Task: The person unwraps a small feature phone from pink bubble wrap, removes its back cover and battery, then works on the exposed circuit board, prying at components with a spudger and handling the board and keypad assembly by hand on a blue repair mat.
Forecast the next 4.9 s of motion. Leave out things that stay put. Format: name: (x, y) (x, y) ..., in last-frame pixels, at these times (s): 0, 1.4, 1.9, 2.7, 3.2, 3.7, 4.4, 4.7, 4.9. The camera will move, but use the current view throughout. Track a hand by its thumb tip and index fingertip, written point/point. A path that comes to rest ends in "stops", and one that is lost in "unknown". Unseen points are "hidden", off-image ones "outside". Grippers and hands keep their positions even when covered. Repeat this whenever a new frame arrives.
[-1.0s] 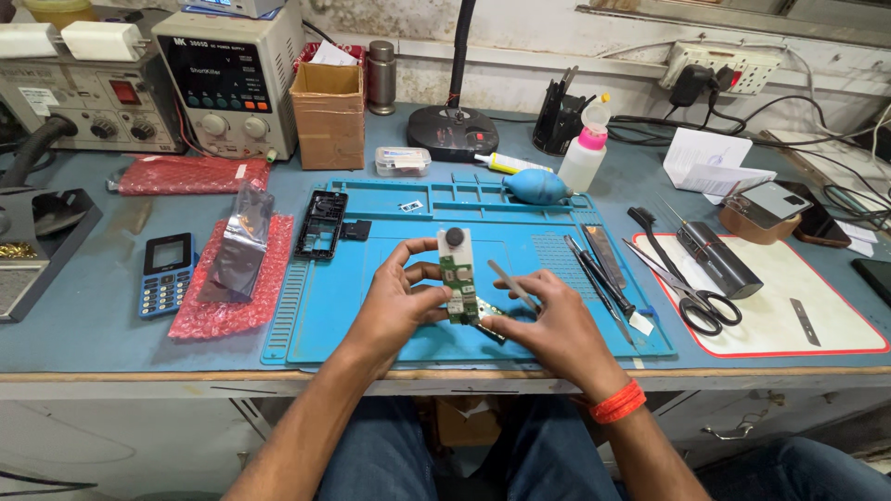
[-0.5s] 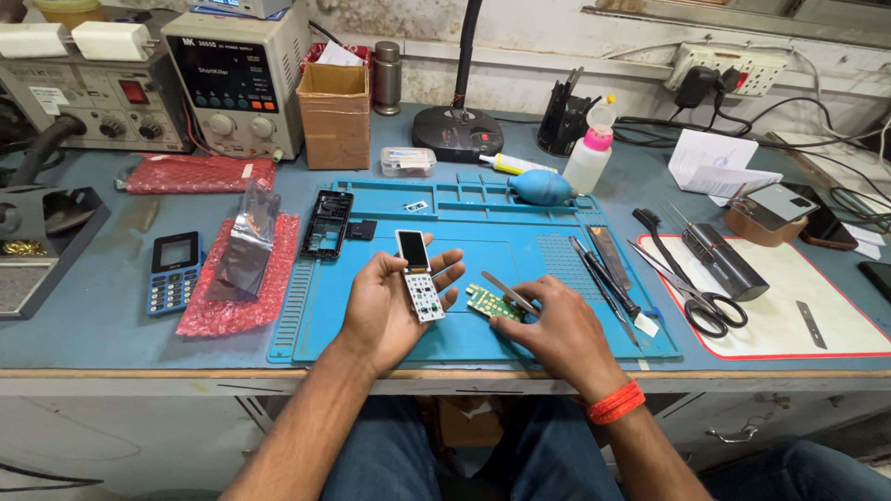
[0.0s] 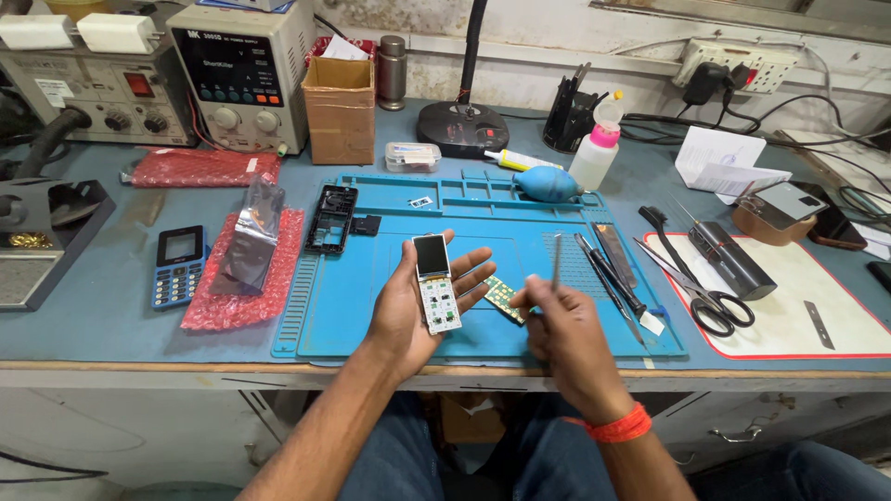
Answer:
phone circuit board with screen: (436, 283) (438, 283) (439, 284) (444, 287) (451, 283) (446, 282) (452, 284) stops
metal tweezers: (557, 267) (478, 309) (473, 315) (464, 332) (489, 305) (492, 293) (558, 301) (592, 306) (592, 306)
white keypad dome sheet: (440, 305) (444, 303) (445, 305) (448, 308) (463, 316) (456, 302) (464, 301) stops
left hand: (403, 240)/(451, 230) (405, 246)/(447, 236) (406, 247)/(448, 237) (419, 248)/(452, 242) (468, 284)/(456, 242) (466, 309)/(458, 257) (465, 312)/(461, 260) (471, 312)/(464, 263) (474, 311)/(467, 262)
right hand: (536, 282)/(518, 306) (454, 332)/(455, 315) (454, 330)/(458, 319) (467, 343)/(472, 323) (480, 316)/(485, 310) (475, 308)/(478, 303) (507, 315)/(508, 293) (477, 320)/(475, 307) (487, 313)/(486, 304)

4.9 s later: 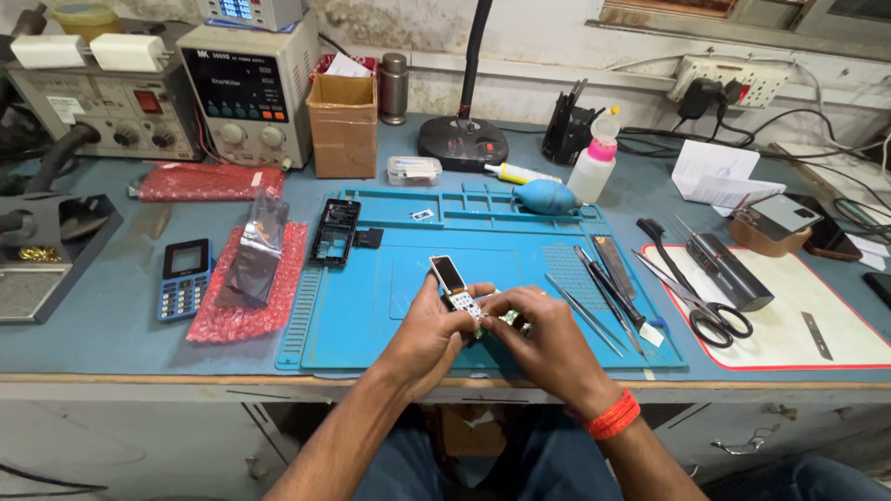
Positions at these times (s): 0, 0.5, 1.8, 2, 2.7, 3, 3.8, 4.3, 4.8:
left hand: (475, 323)/(468, 274) (473, 315)/(474, 273) (485, 307)/(488, 269) (482, 310)/(488, 269) (480, 314)/(483, 276) (473, 316)/(477, 280) (466, 292)/(467, 271) (465, 296)/(451, 259) (455, 294)/(431, 259)
right hand: (488, 325)/(487, 315) (488, 320)/(489, 308) (467, 303)/(474, 293) (470, 302)/(473, 292) (477, 302)/(486, 293) (479, 297)/(491, 294) (464, 294)/(474, 291) (476, 288)/(478, 287) (486, 289)/(483, 293)

